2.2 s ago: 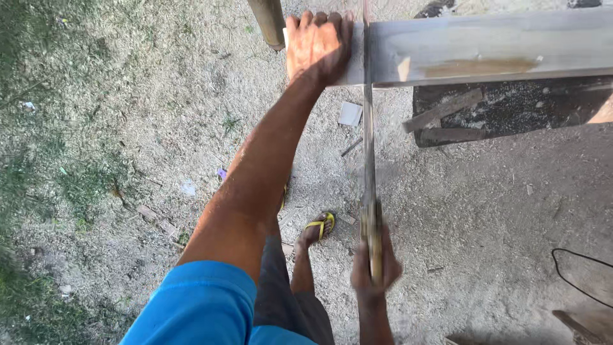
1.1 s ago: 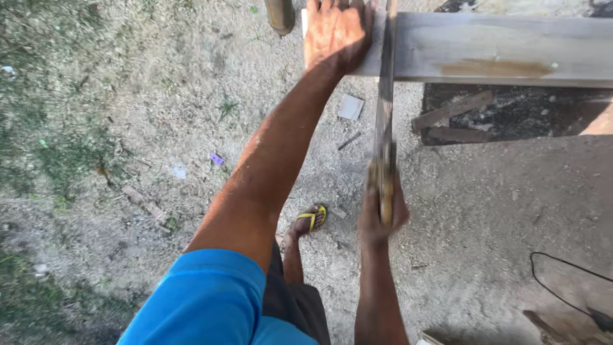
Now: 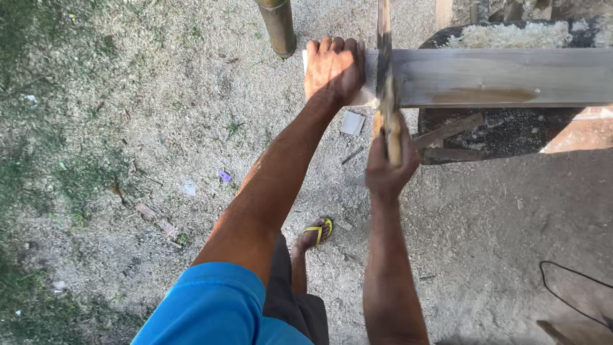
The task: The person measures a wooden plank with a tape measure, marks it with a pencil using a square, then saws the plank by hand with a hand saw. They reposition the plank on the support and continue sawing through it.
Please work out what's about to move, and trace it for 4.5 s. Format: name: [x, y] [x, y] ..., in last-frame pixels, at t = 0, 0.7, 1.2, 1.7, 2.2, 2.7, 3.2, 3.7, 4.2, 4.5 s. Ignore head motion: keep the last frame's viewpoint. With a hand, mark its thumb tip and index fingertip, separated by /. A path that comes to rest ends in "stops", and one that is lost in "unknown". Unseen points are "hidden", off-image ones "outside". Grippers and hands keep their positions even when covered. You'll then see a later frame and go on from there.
hand saw with wooden handle: [386, 77] [371, 87] [368, 107] [367, 112] [366, 83] [367, 64] [366, 60] [362, 71] [365, 76] [368, 107]
long pale plank with brown stain and crack: [474, 78] [534, 83] [546, 84] [543, 84] [530, 85] [530, 89] [513, 87] [518, 88] [512, 89] [527, 86]
left hand: [361, 49]/[350, 55] [354, 70]/[344, 73] [350, 75]/[340, 77] [349, 76]/[339, 82] [350, 77]/[340, 85] [347, 77]/[338, 84] [345, 78]/[337, 82] stops
right hand: [383, 138]/[396, 115] [367, 165]/[385, 138] [362, 165]/[382, 136] [362, 181]/[381, 153] [362, 154]/[381, 124] [361, 135]/[378, 105] [360, 129]/[379, 100] [358, 144]/[375, 117] [357, 152]/[375, 128] [367, 174]/[383, 142]

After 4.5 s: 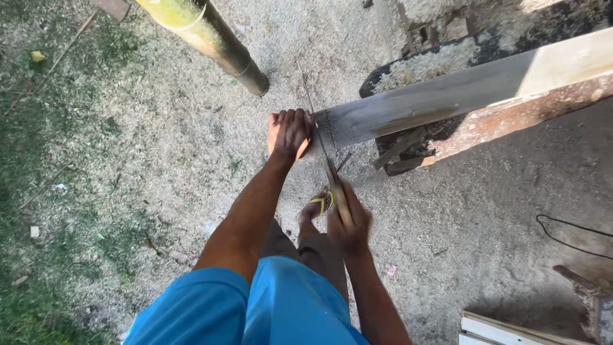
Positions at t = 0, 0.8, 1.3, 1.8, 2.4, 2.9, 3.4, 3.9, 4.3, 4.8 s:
hand saw with wooden handle: [324, 153] [336, 193] [336, 187] [336, 189] [340, 207] [342, 209] [346, 220] [347, 216] [341, 194] [338, 187]
long pale plank with brown stain and crack: [450, 94] [452, 94] [446, 95] [449, 95] [449, 96] [448, 95] [450, 96] [455, 94] [460, 90] [466, 90]
right hand: [337, 203]/[342, 177] [352, 256]/[360, 224] [353, 255]/[360, 222] [352, 251]/[355, 223] [357, 268]/[360, 242] [362, 271]/[360, 246] [365, 282]/[366, 254] [366, 280]/[363, 252] [355, 265]/[363, 233] [352, 249]/[360, 221]

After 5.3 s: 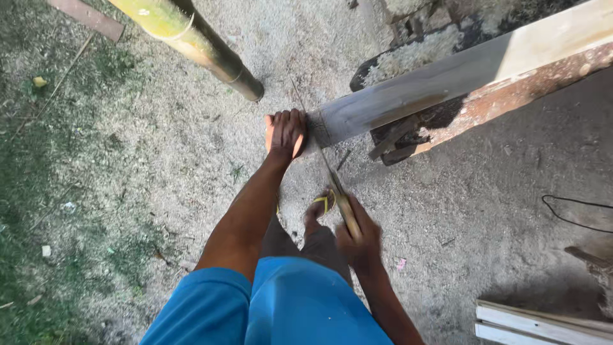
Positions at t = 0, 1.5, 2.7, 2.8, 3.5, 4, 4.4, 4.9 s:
hand saw with wooden handle: [326, 163] [331, 180] [504, 125] [541, 117] outside outside outside outside
long pale plank with brown stain and crack: [445, 79] [445, 81] [507, 61] [520, 53] [584, 29] [592, 23] outside [602, 25]
left hand: [302, 118]/[298, 121] [302, 119]/[297, 123] [462, 105]/[455, 88] [477, 105]/[472, 88] [563, 71]/[561, 18] [611, 42]/outside [570, 64]/[574, 2] [564, 57]/[573, 14]
right hand: [342, 222]/[344, 199] [344, 231]/[346, 207] [525, 175]/[551, 148] [562, 165]/[586, 143] outside outside outside outside

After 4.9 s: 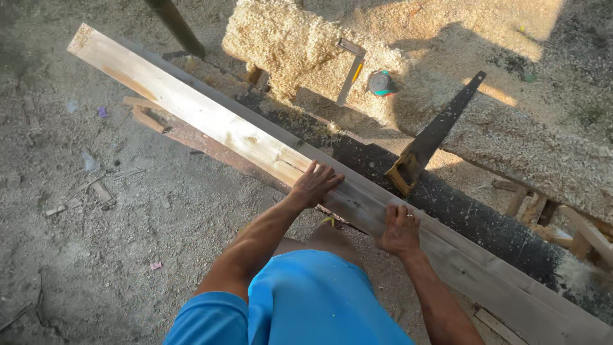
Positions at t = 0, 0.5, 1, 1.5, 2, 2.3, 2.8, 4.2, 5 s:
long pale plank with brown stain and crack: [354, 199] [262, 193] [159, 180] [82, 215] [4, 259] outside outside outside outside
left hand: [324, 198]/[343, 174] [196, 199]/[203, 169] [49, 221]/[30, 183] outside outside outside outside outside outside
right hand: [381, 240]/[389, 207] [268, 225]/[265, 187] [146, 189]/[109, 158] [21, 227]/outside outside outside outside outside outside

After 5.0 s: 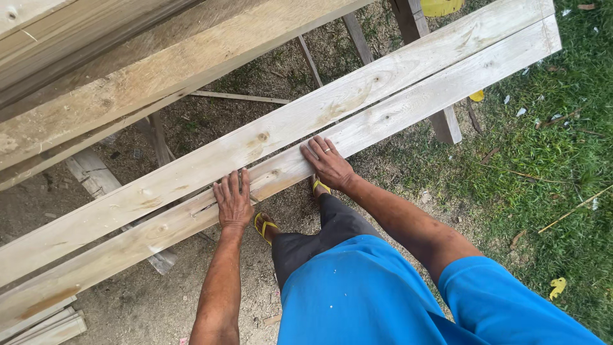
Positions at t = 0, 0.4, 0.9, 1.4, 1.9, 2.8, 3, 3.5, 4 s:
long pale plank with brown stain and crack: [283, 172] [275, 165] [243, 157] stops
left hand: [242, 202]/[244, 168] [254, 188]/[234, 161] [159, 239]/[138, 230] [114, 304]/[93, 297] [74, 313]/[58, 308] [17, 304]/outside [16, 295]/outside [70, 291]/[61, 259] [204, 271]/[205, 237]
right hand: [314, 168]/[299, 143] [291, 179]/[269, 147] [154, 243]/[133, 232] [88, 320]/[69, 315] [37, 339]/[27, 329] [24, 326]/[11, 293] [31, 316]/[19, 281] [56, 302]/[63, 267] [209, 288]/[225, 259]

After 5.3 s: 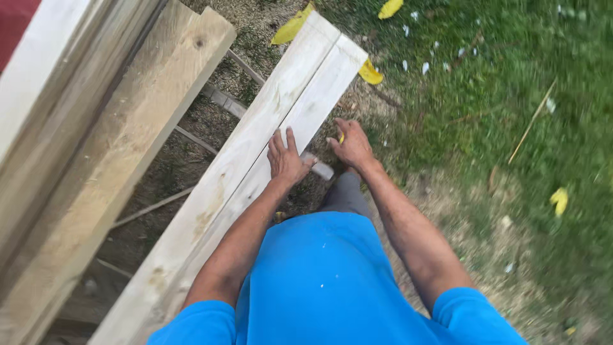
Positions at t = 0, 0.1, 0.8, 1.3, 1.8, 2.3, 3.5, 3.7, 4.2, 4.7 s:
long pale plank with brown stain and crack: [244, 206] [244, 206] [252, 222] [251, 224] [254, 215] [255, 218] [258, 209] [253, 208] [180, 272] [180, 272]
left hand: [315, 161]/[287, 128] [327, 146]/[296, 112] [340, 110]/[317, 81] [328, 104]/[317, 77] [330, 101]/[318, 76] [329, 100]/[318, 75] [338, 105]/[320, 77] [337, 94]/[308, 76] [251, 199]/[231, 198] [205, 340]/[197, 344]
right hand: [328, 139]/[336, 114] [333, 107]/[345, 82] [330, 60]/[333, 47] [326, 30]/[336, 56] [319, 23]/[321, 51] outside/[302, 21] [300, 12]/[306, 19] [290, 48]/[288, 41] [239, 190]/[236, 182] [192, 341]/[188, 334]

